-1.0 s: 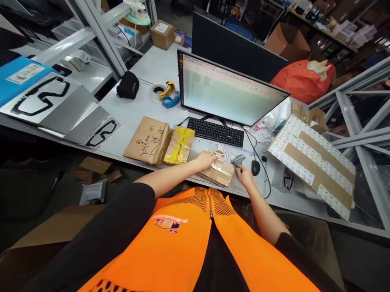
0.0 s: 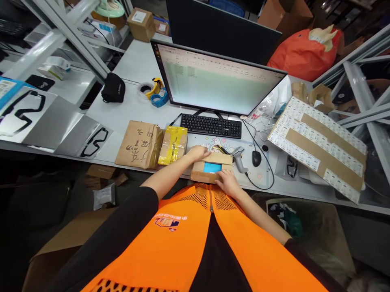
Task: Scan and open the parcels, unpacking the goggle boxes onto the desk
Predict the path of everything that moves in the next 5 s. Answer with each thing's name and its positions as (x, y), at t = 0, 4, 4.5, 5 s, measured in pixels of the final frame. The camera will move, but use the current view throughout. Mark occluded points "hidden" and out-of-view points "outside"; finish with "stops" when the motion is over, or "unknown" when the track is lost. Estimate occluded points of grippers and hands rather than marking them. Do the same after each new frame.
blue goggle box: (213, 168) hidden hidden (226, 177)

